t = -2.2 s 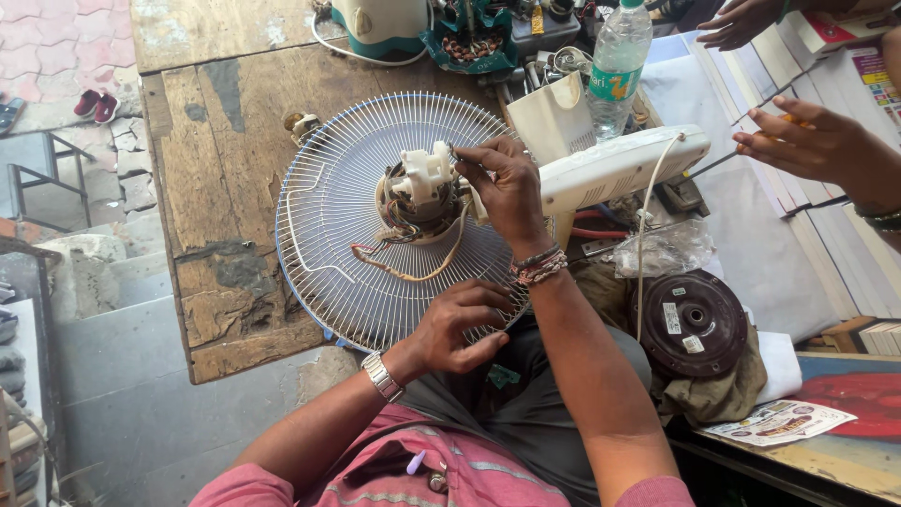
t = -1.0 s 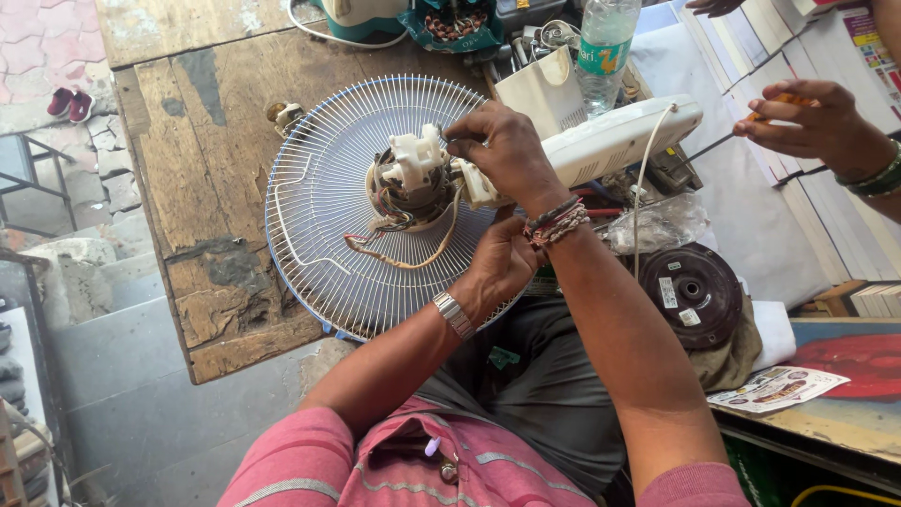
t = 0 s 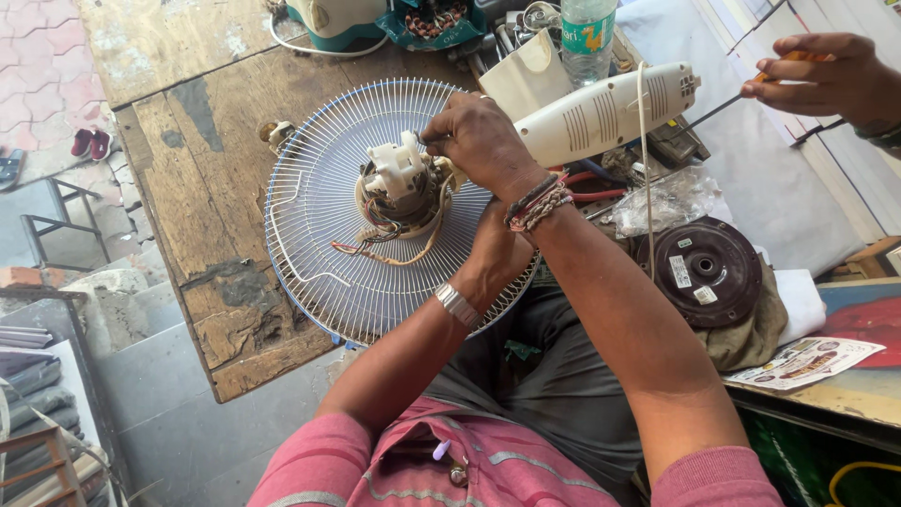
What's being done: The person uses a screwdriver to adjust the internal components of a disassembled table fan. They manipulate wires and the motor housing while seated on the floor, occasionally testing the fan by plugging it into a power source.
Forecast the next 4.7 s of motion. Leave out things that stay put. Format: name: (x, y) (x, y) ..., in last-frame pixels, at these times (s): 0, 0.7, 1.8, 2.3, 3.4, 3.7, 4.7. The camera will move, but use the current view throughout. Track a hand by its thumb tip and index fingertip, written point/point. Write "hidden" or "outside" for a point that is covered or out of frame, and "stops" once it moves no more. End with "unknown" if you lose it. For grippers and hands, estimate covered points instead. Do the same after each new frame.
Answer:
left hand: (526, 178)/(549, 168) (519, 157)/(534, 148) (493, 312)/(497, 299) (486, 322)/(496, 302) (490, 323)/(499, 302) (494, 319)/(501, 301) (491, 320)/(494, 301)
right hand: (430, 152)/(426, 138) (428, 156)/(425, 144) (433, 159)/(430, 146) (431, 161)/(426, 154) (473, 156)/(470, 132) (585, 201)/(595, 180) (560, 218)/(564, 207)

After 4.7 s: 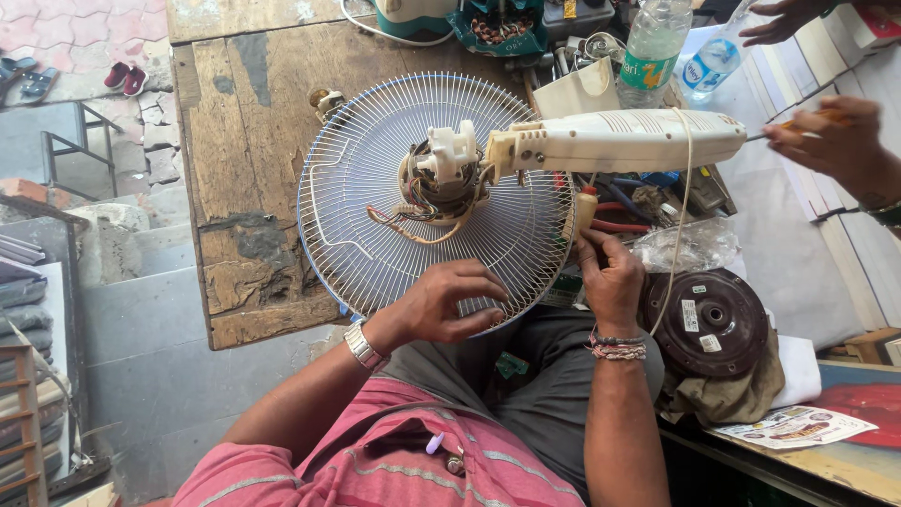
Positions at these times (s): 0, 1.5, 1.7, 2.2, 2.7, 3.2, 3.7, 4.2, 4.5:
right hand: (578, 239)/(584, 230) (583, 242)/(589, 234) (583, 243)/(588, 235) (583, 244)/(590, 236) (581, 244)/(588, 236) (580, 242)/(586, 234) (525, 217)/(529, 202) (474, 187)/(483, 172) (473, 185)/(480, 167)

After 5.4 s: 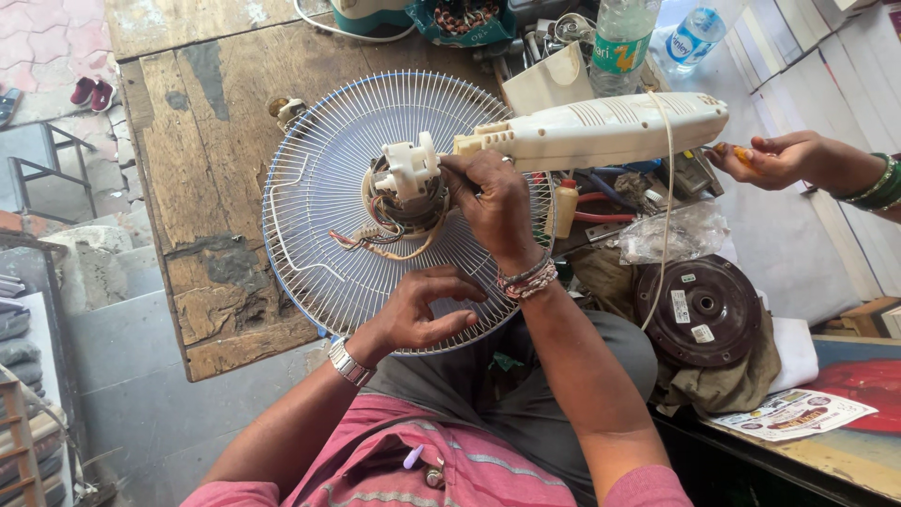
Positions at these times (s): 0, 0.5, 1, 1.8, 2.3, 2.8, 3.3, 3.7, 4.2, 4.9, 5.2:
left hand: (473, 321)/(481, 301) (474, 322)/(481, 302) (473, 323)/(480, 303) (468, 325)/(477, 303) (470, 324)/(477, 304) (471, 325)/(478, 303) (500, 299)/(504, 283) (605, 215)/(621, 182) (601, 149)/(606, 107) (609, 175)/(632, 131) (614, 160)/(641, 115)
right hand: (442, 174)/(442, 158) (524, 172)/(523, 98) (495, 200)/(498, 147) (438, 179)/(445, 164) (441, 174)/(439, 155) (441, 171)/(443, 152) (441, 167)/(444, 148) (450, 164)/(447, 141) (445, 158)/(445, 138) stops

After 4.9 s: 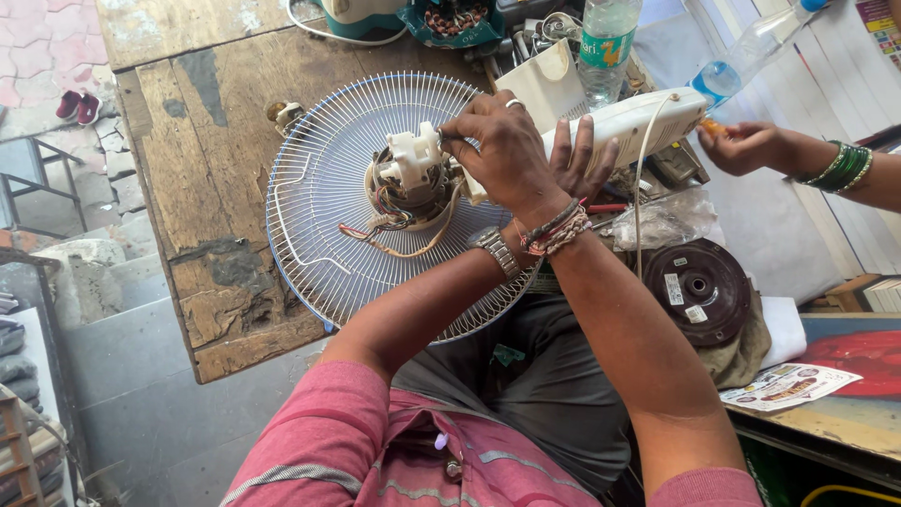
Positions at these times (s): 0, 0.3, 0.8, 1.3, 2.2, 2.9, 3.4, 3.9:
left hand: (603, 162)/(623, 119) (607, 148)/(631, 104) (607, 149)/(616, 96) (538, 343)/(552, 331) (444, 337)/(455, 317) stops

